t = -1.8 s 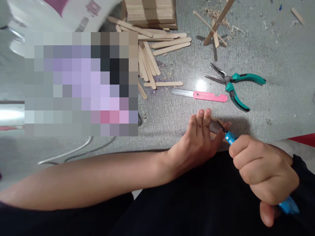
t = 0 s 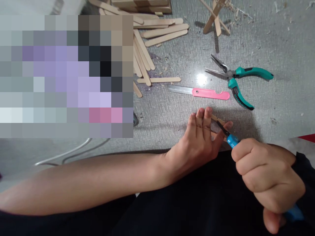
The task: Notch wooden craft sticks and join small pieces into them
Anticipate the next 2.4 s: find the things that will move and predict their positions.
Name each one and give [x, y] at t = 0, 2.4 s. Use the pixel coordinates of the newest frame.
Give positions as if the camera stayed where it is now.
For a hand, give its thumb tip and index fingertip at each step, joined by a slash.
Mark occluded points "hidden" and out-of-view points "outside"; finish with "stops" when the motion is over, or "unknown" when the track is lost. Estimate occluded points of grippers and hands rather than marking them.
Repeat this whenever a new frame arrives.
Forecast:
blue utility knife: [258, 170] [289, 150]

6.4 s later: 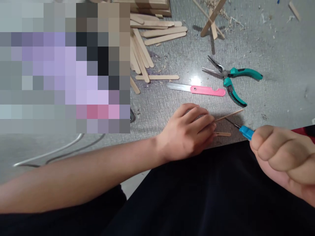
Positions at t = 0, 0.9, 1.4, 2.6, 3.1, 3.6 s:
blue utility knife: [276, 151] [273, 144] [270, 148] [264, 150] [259, 156] [249, 164]
wooden craft stick: [225, 117] [218, 121] [220, 124] [219, 123] stops
left hand: [215, 133]/[214, 129] [208, 118]/[209, 116] [213, 128]/[215, 119] stops
right hand: outside/[293, 184] [314, 189]/[282, 163] outside/[277, 165] outside/[272, 168] outside/[266, 173] outside/[257, 185]

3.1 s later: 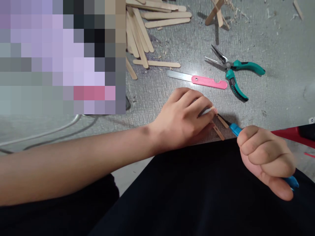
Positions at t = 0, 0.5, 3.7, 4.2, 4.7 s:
blue utility knife: [258, 151] [248, 159] hidden hidden [290, 113]
wooden craft stick: [219, 117] [218, 116] [217, 114] [216, 113] [217, 77]
left hand: [211, 121]/[214, 114] [212, 122]/[214, 114] [211, 113]/[212, 111] [211, 107]/[206, 109] [204, 82]/[204, 84]
right hand: [308, 233]/[265, 169] [258, 231]/[255, 180] unknown

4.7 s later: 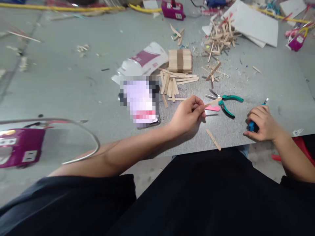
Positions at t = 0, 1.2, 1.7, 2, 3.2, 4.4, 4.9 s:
blue utility knife: [256, 119] [253, 103] stops
green-handled needle-nose pliers: [222, 100] [234, 95] [228, 105] [228, 105] [228, 106] [227, 111] [229, 110]
wooden craft stick: [211, 104] [199, 97] [203, 98] [204, 99] [206, 101] [208, 112] [206, 108]
left hand: [203, 107]/[203, 108] [201, 99]/[201, 110] [203, 101]/[206, 112] [204, 103]/[208, 112] [209, 104]/[210, 113] [209, 114]/[205, 132] [207, 110]/[204, 128]
right hand: [245, 133]/[250, 125] [232, 99]/[233, 96] [224, 112]/[226, 106] [224, 112]/[225, 108] [225, 112]/[226, 109] [231, 121]/[224, 111] [230, 120]/[225, 109]

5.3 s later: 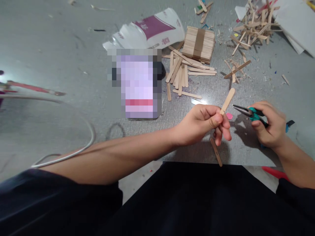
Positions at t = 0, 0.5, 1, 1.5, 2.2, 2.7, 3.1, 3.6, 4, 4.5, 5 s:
green-handled needle-nose pliers: [253, 114] [249, 121] [247, 122] [246, 122] [270, 104] [247, 117] [246, 118] [246, 117] [246, 117] [246, 118] [246, 120]
left hand: [231, 118]/[226, 131] [234, 119]/[231, 128] [235, 119]/[228, 130] [235, 119]/[228, 129] [233, 111]/[228, 120] [232, 111]/[229, 117] [229, 113]/[229, 118] [228, 112]/[227, 118] [228, 113]/[227, 119] [228, 114]/[228, 120] [226, 116]/[223, 119]
right hand: [253, 125]/[248, 112] [246, 131]/[242, 120] [245, 132]/[239, 122] [245, 131]/[238, 122] [255, 113]/[261, 104] [244, 124]/[242, 117] [242, 124]/[240, 119] [242, 123]/[241, 118] [243, 123]/[240, 118] [242, 125]/[241, 121] [240, 127]/[240, 123]

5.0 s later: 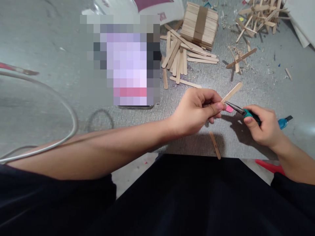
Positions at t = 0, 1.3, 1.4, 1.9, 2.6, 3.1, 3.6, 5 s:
green-handled needle-nose pliers: [247, 113] [249, 116] [249, 117] [252, 110] [254, 106] [249, 109] [248, 109] [246, 109]
wooden craft stick: [225, 99] [228, 106] [228, 107] [228, 99] [229, 98] [227, 98] [224, 98] [222, 105]
left hand: [227, 108]/[224, 111] [234, 122]/[224, 120] [235, 125]/[225, 122] [233, 111]/[224, 112] [243, 107]/[226, 108] [243, 108]/[222, 108] [241, 108]/[221, 106] [230, 116]/[223, 114]
right hand: [241, 120]/[240, 116] [243, 125]/[240, 116] [244, 127]/[240, 117] [242, 118]/[248, 109] [247, 114]/[249, 103] [244, 117]/[243, 107] [242, 118]/[242, 107] [240, 119]/[239, 106]

